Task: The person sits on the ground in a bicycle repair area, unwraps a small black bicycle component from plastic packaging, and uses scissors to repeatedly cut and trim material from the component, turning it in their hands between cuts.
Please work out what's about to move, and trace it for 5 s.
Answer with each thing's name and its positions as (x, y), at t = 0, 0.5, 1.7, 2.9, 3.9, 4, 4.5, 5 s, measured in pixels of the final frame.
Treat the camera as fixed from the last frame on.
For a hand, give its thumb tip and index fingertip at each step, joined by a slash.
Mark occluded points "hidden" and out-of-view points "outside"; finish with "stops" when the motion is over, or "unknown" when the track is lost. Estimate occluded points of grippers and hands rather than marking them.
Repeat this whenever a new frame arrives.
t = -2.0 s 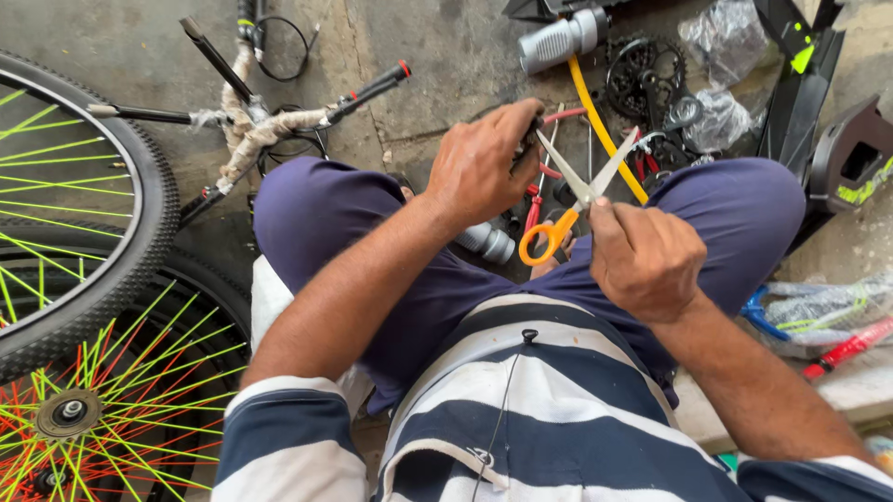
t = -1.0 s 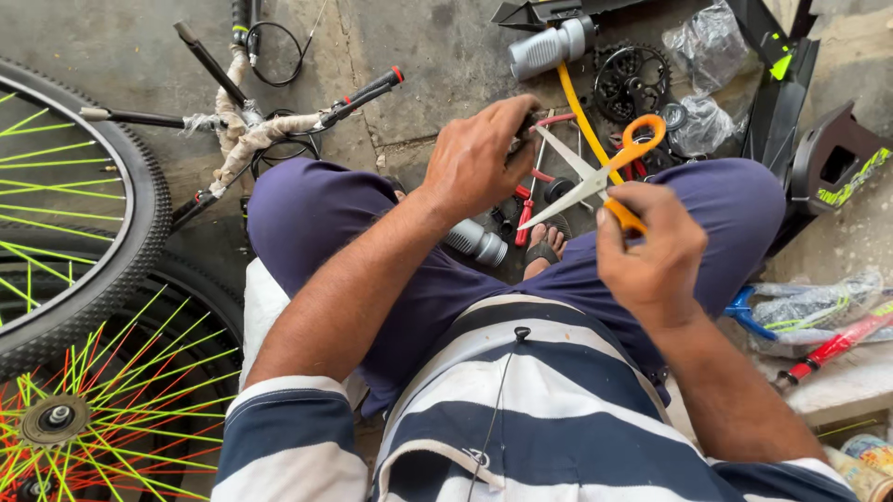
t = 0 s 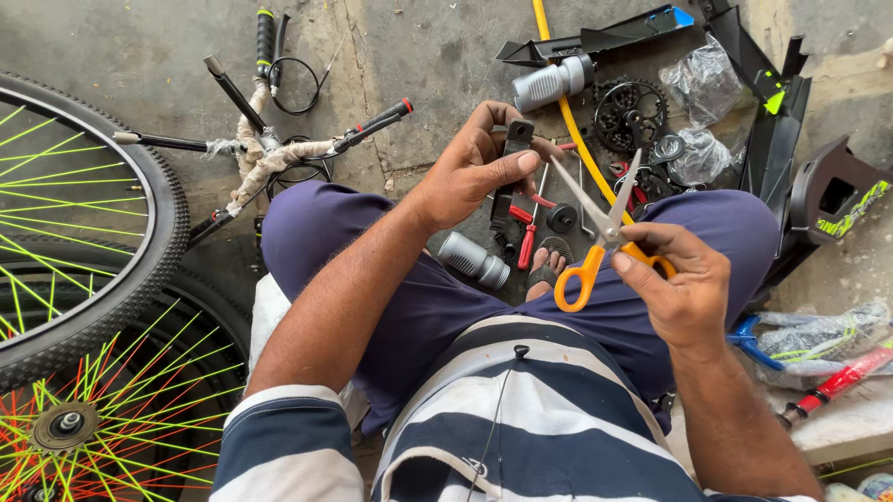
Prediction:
orange-handled scissors: (610, 236) (608, 229) (559, 220) (558, 203) (559, 225) (560, 221) (572, 203) (571, 226)
left hand: (528, 155)/(523, 127) (541, 171)/(543, 123) (509, 156)/(494, 142) (508, 156)/(495, 137) (516, 166)/(503, 151) (519, 166)/(505, 150) (517, 158)/(503, 142) (525, 163)/(511, 152)
right hand: (620, 259)/(626, 233) (618, 238)/(622, 214) (551, 240)/(553, 204) (570, 213)/(570, 199) (569, 230)/(572, 219) (576, 221)/(573, 210) (579, 215)/(585, 211) (580, 237)/(582, 220)

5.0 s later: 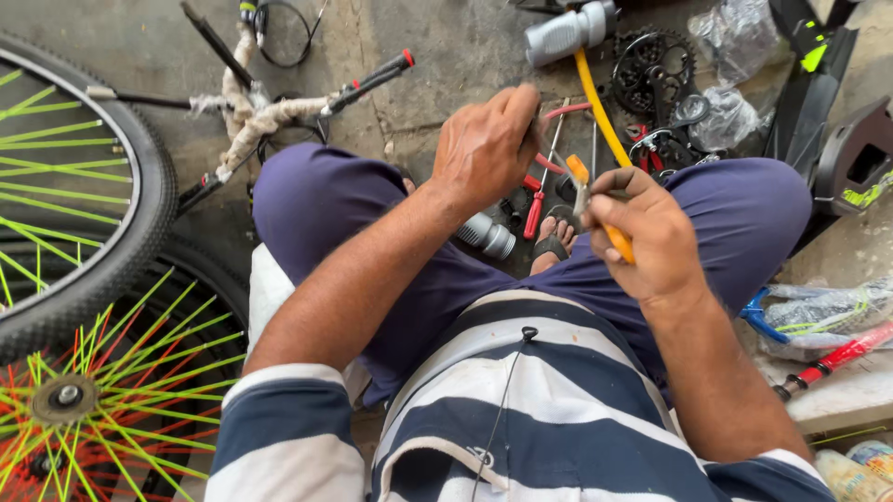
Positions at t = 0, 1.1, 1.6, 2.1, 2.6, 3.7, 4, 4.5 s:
orange-handled scissors: (586, 199) (594, 197) (584, 185) (571, 205) (619, 205) (639, 202) stops
small black plastic bicycle clamp: hidden hidden hidden (527, 128) (521, 125) (521, 99) (538, 118) (537, 109)
left hand: (539, 128)/(523, 115) (535, 135)/(520, 120) (535, 128)/(527, 108) (548, 137)/(530, 118) (562, 156)/(553, 122) (549, 127)/(542, 52) (556, 149)/(549, 94) (553, 128)/(538, 82)
right hand: (596, 212)/(598, 192) (594, 206)/(592, 196) (593, 201)/(591, 195) (588, 226)/(598, 200) (642, 230)/(627, 200) (651, 232)/(646, 197) stops

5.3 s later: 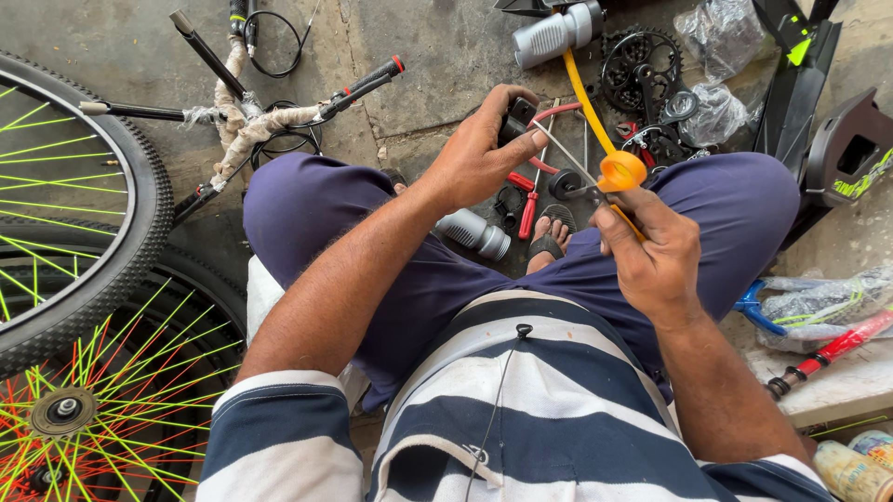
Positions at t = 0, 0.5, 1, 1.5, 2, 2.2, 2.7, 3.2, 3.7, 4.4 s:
orange-handled scissors: (600, 191) (584, 185) (559, 260) (546, 263) (540, 260) (541, 261) (518, 268) (510, 265) (503, 265) (528, 216)
small black plastic bicycle clamp: (516, 121) (507, 134) (456, 246) (474, 248) (478, 249) (477, 249) (478, 251) hidden hidden (461, 195)
left hand: (542, 137)/(531, 102) (531, 151)/(515, 120) (483, 254)/(474, 239) (500, 253)/(489, 236) (498, 252)/(487, 236) (498, 251)/(489, 236) (493, 258)/(480, 248) (490, 266)/(476, 254) (489, 263)/(473, 251) (491, 205)/(470, 178)
right hand: (603, 212)/(600, 192) (586, 209)/(588, 179) (583, 278)/(570, 246) (565, 280)/(552, 250) (559, 277)/(547, 248) (560, 278)/(546, 250) (564, 292)/(533, 262) (552, 289)/(532, 265) (552, 281)/(518, 256) (561, 242)/(544, 205)

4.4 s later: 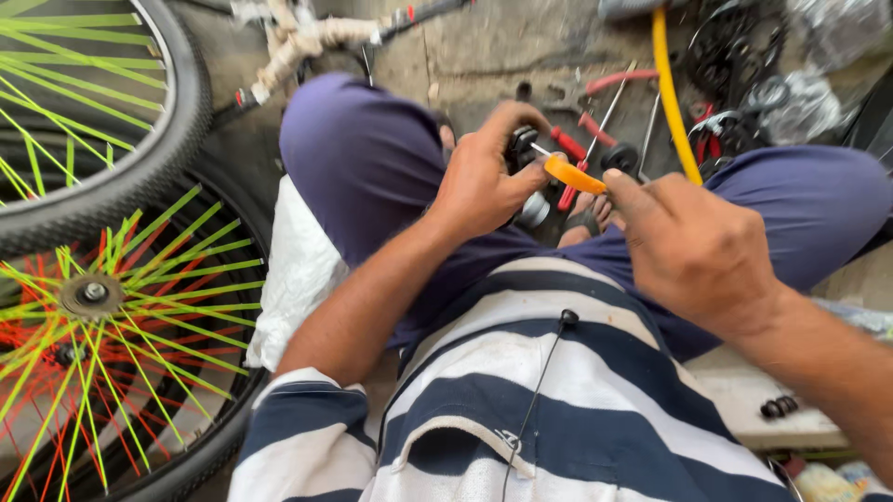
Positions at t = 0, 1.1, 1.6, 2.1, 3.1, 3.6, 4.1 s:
orange-handled scissors: (593, 183) (612, 175) (610, 185) (622, 171) (627, 175) (655, 186) (687, 194)
small black plastic bicycle clamp: (520, 148) (540, 102) (551, 114) (556, 108) (558, 107) (555, 92) (530, 73)
left hand: (550, 164)/(534, 131) (569, 109)/(548, 90) (588, 122)/(565, 102) (594, 119)/(570, 95) (593, 108)/(569, 84) (598, 127)/(607, 70) (587, 100)/(576, 58)
right hand: (623, 217)/(614, 173) (621, 200)/(630, 172) (636, 184)/(620, 194) (643, 192)/(623, 190) (674, 202)/(643, 204) (689, 220)/(662, 208) (710, 231)/(693, 212)

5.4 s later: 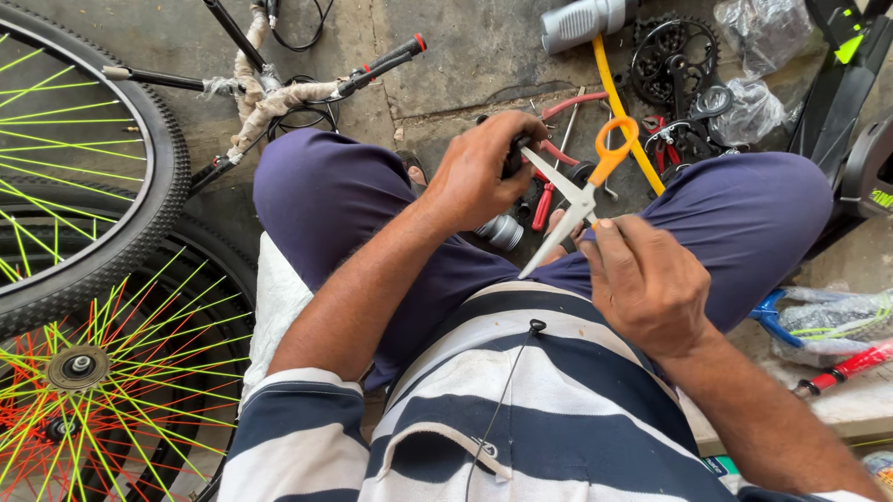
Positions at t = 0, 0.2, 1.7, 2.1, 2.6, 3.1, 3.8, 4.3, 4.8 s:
orange-handled scissors: (583, 202) (581, 211) (609, 221) (590, 220) (596, 225) (625, 211) (611, 208) (600, 199) (592, 194)
small black plastic bicycle clamp: (515, 153) (514, 157) (500, 132) (496, 139) (470, 108) (509, 108) (520, 118) (532, 130) (535, 129)
left hand: (531, 171)/(539, 133) (530, 174)/(538, 138) (544, 155)/(536, 109) (540, 169)/(545, 106) (517, 115)/(501, 82) (532, 124)/(534, 93) (546, 143)/(526, 98) (545, 157)/(534, 106) (539, 154)/(530, 104)
right hand: (588, 245)/(606, 222) (610, 222)/(609, 213) (665, 228)/(634, 224) (636, 243)/(618, 228) (634, 249)/(622, 233) (663, 235)/(649, 222) (650, 227)/(636, 215) (630, 217)/(623, 208) (627, 202)/(615, 195)

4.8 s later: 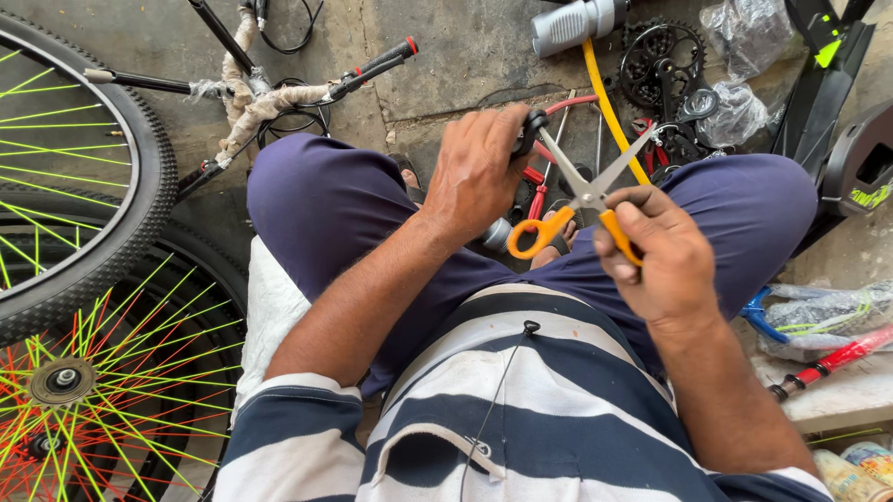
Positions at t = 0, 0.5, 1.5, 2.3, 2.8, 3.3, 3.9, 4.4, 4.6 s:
orange-handled scissors: (587, 197) (591, 189) (580, 187) (581, 190) (602, 199) (588, 220) (587, 208) stops
small black plastic bicycle clamp: (530, 132) (532, 123) (525, 124) (522, 123) (510, 109) (465, 99) (515, 137) (522, 136) (529, 141)
left hand: (534, 157)/(526, 109) (532, 152)/(526, 101) (522, 154)/(520, 96) (529, 149)/(520, 93) (533, 132)/(529, 94) (516, 119)/(493, 87) (535, 158)/(525, 110) (535, 160)/(531, 111) (531, 162)/(535, 117)
right hand: (622, 205)/(610, 198) (588, 216)/(593, 203) (599, 209)/(611, 192) (621, 204)/(603, 198) (655, 223)/(628, 210) (633, 244)/(614, 229) (607, 240)/(607, 216) stops

